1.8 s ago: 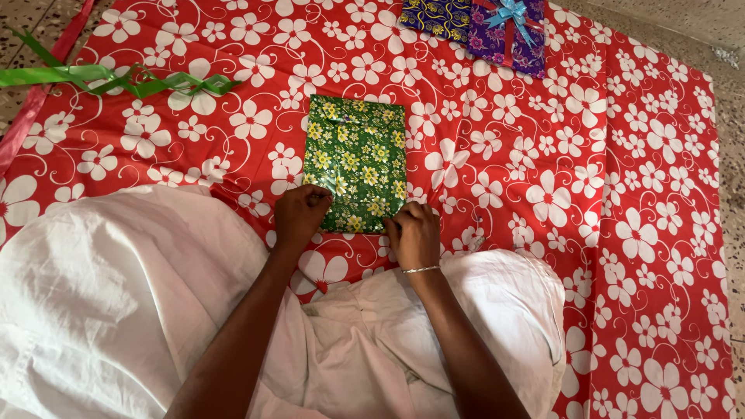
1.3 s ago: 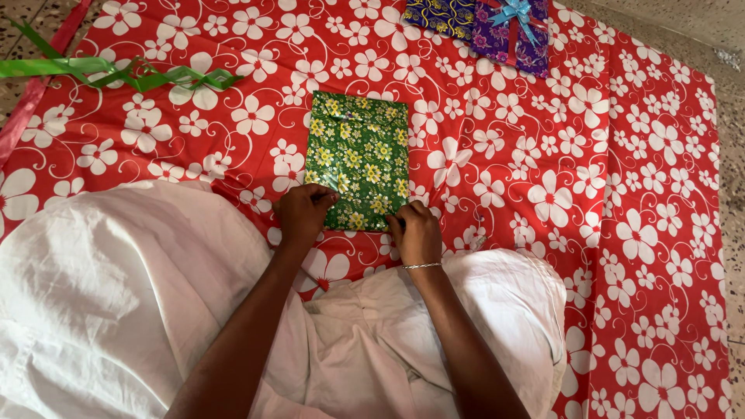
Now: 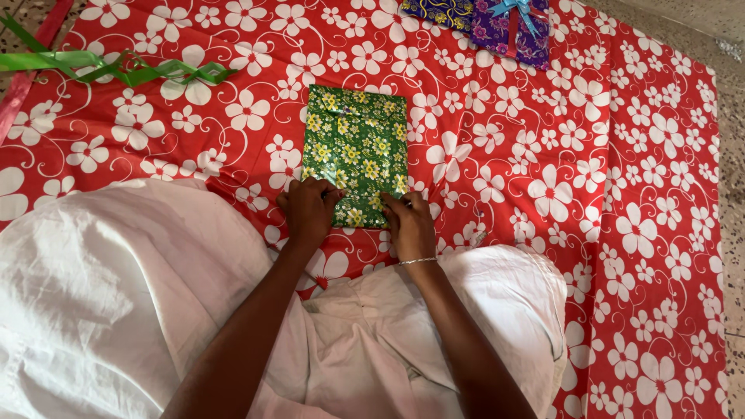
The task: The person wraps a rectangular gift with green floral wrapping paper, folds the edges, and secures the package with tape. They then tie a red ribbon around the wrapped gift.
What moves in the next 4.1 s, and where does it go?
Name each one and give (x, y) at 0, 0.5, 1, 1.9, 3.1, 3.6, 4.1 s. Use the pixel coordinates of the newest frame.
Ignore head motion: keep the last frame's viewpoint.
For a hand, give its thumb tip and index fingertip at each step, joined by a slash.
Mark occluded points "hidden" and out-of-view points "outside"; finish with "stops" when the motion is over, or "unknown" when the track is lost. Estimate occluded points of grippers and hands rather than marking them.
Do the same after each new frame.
left hand: (342, 191)/(336, 196) (345, 194)/(326, 196) (336, 196)/(305, 187) (371, 182)/(366, 149) (364, 194)/(363, 159) stops
right hand: (388, 210)/(384, 193) (376, 197)/(394, 195) (377, 198)/(394, 197) (377, 200)/(392, 201) (457, 209)/(461, 208) (469, 245)/(484, 245) (496, 234)/(501, 234)

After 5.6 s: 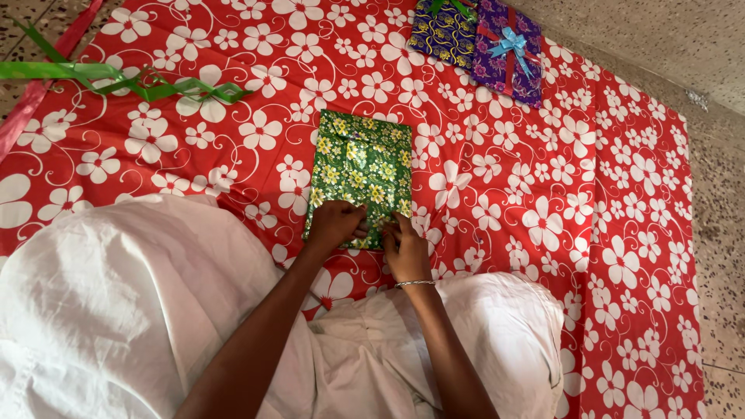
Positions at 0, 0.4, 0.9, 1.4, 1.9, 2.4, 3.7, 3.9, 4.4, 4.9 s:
left hand: (368, 203)/(365, 220) (376, 206)/(366, 234) (365, 224)/(364, 230) (367, 222)/(368, 222) (361, 213)/(358, 212) (362, 213)/(355, 213) (365, 222)/(353, 211) stops
right hand: (387, 233)/(394, 212) (381, 232)/(384, 222) (378, 232)/(383, 223) (383, 222)/(381, 222) (385, 221)/(387, 219) (376, 218)/(379, 217) (374, 218)/(378, 217) (374, 214)/(377, 216) (377, 210)/(397, 204) (373, 219)/(395, 209)

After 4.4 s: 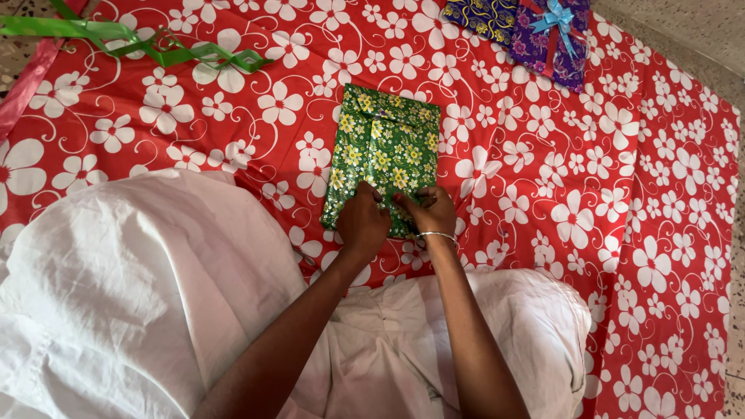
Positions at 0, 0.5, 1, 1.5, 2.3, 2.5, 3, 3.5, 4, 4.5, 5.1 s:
green floral wrapped gift: (383, 159) (382, 161) (384, 162) (393, 167) (398, 168) (398, 170) (396, 169) (392, 167) stops
left hand: (384, 210)/(374, 197) (383, 213)/(373, 200) (384, 215)/(394, 198) (402, 237)/(400, 214) (406, 227)/(407, 202) (407, 226)/(407, 201) (406, 227)/(407, 201) (380, 216)/(374, 186) (371, 214)/(372, 204) (382, 210)/(370, 211) (381, 211)/(370, 208)
right hand: (397, 198)/(418, 193) (392, 206)/(414, 197) (423, 212)/(426, 201) (524, 235)/(519, 228) (503, 229)/(507, 229) (501, 231)/(503, 230) (509, 234)/(515, 230) (458, 227)/(458, 220) (397, 207)/(395, 202) (393, 208)/(392, 204) (402, 202)/(403, 193)

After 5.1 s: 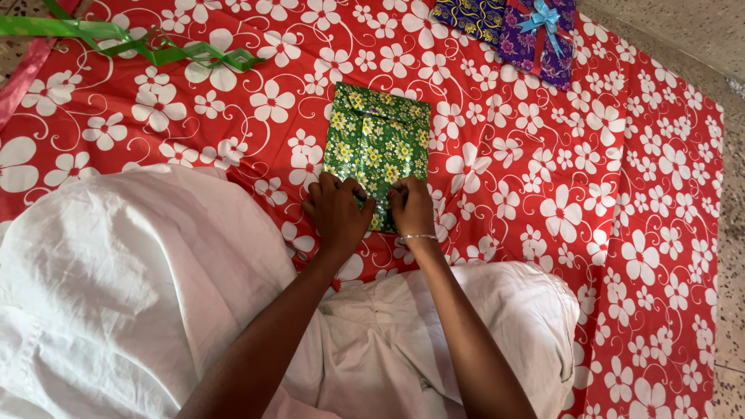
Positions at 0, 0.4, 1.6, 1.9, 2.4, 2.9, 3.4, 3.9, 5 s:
green floral wrapped gift: (377, 156) (379, 155) (383, 154) (378, 157) (381, 153) (379, 168) (406, 137) (428, 166) (394, 177)
left hand: (370, 201)/(359, 198) (367, 203)/(359, 196) (387, 214)/(377, 189) (389, 218)/(376, 189) (360, 175)/(338, 150) (335, 149)/(323, 146) (326, 143)/(339, 146) (357, 157)/(365, 134) (350, 183)/(347, 160)
right hand: (392, 192)/(393, 184) (389, 215)/(374, 196) (423, 227)/(410, 192) (416, 231)/(403, 198) (435, 203)/(440, 180) (428, 173)/(423, 175) (466, 156)/(471, 140) (503, 185)/(509, 171) (446, 198)/(456, 174)

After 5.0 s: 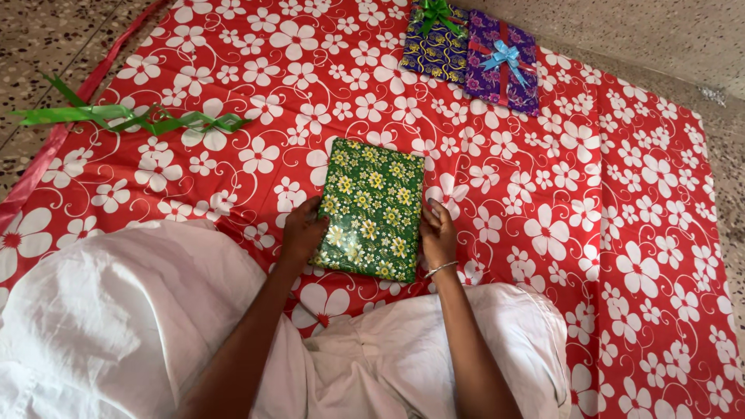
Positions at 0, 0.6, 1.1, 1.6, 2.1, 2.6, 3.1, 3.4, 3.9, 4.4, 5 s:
green floral wrapped gift: (370, 209) (368, 200) (370, 202) (370, 204) (369, 207) (375, 199) (373, 199) (374, 203) (391, 183) (390, 183) (375, 190)
left hand: (326, 219)/(323, 199) (358, 228)/(340, 193) (367, 205)/(348, 174) (367, 177)/(362, 149) (367, 183)/(363, 155) (347, 219)/(327, 190) (323, 224)/(308, 207) (327, 224)/(320, 217) (332, 220)/(331, 202) (329, 210)/(333, 202) (327, 192)/(334, 189)
right hand: (424, 223)/(431, 199) (376, 228)/(400, 200) (376, 207)/(390, 180) (375, 180)/(382, 154) (373, 187)/(382, 161) (379, 243)/(404, 218) (424, 248)/(422, 234) (411, 249)/(414, 237) (424, 252)/(432, 229) (424, 253)/(432, 228) (420, 251)/(422, 227)

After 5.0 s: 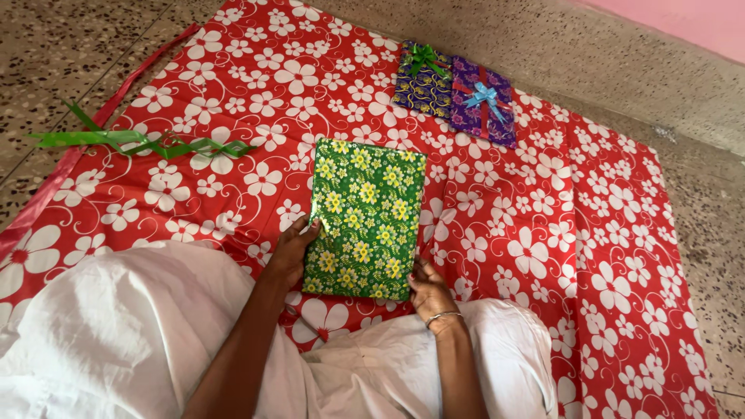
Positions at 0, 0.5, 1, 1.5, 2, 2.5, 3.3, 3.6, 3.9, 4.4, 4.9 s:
green floral wrapped gift: (364, 219) (375, 241) (358, 256) (361, 262) (373, 240) (363, 239) (360, 235) (362, 236) (369, 240) (368, 234) (365, 234)
left hand: (318, 221)/(324, 218) (330, 235)/(336, 229) (322, 181)/(319, 173) (324, 180)/(324, 178) (334, 215)/(336, 214) (323, 235)/(321, 222) (339, 250)/(327, 221) (345, 279)/(318, 231) (346, 303)/(331, 237) (340, 302)/(334, 233) (291, 233)/(279, 188)
right hand: (409, 277)/(410, 254) (418, 254)/(417, 242) (408, 260)/(404, 249) (410, 260)/(403, 250) (419, 253)/(415, 245) (406, 246)/(414, 228) (382, 264)/(405, 241) (364, 289)/(401, 251) (368, 310)/(400, 253) (363, 301)/(374, 254) (301, 259)/(309, 220)

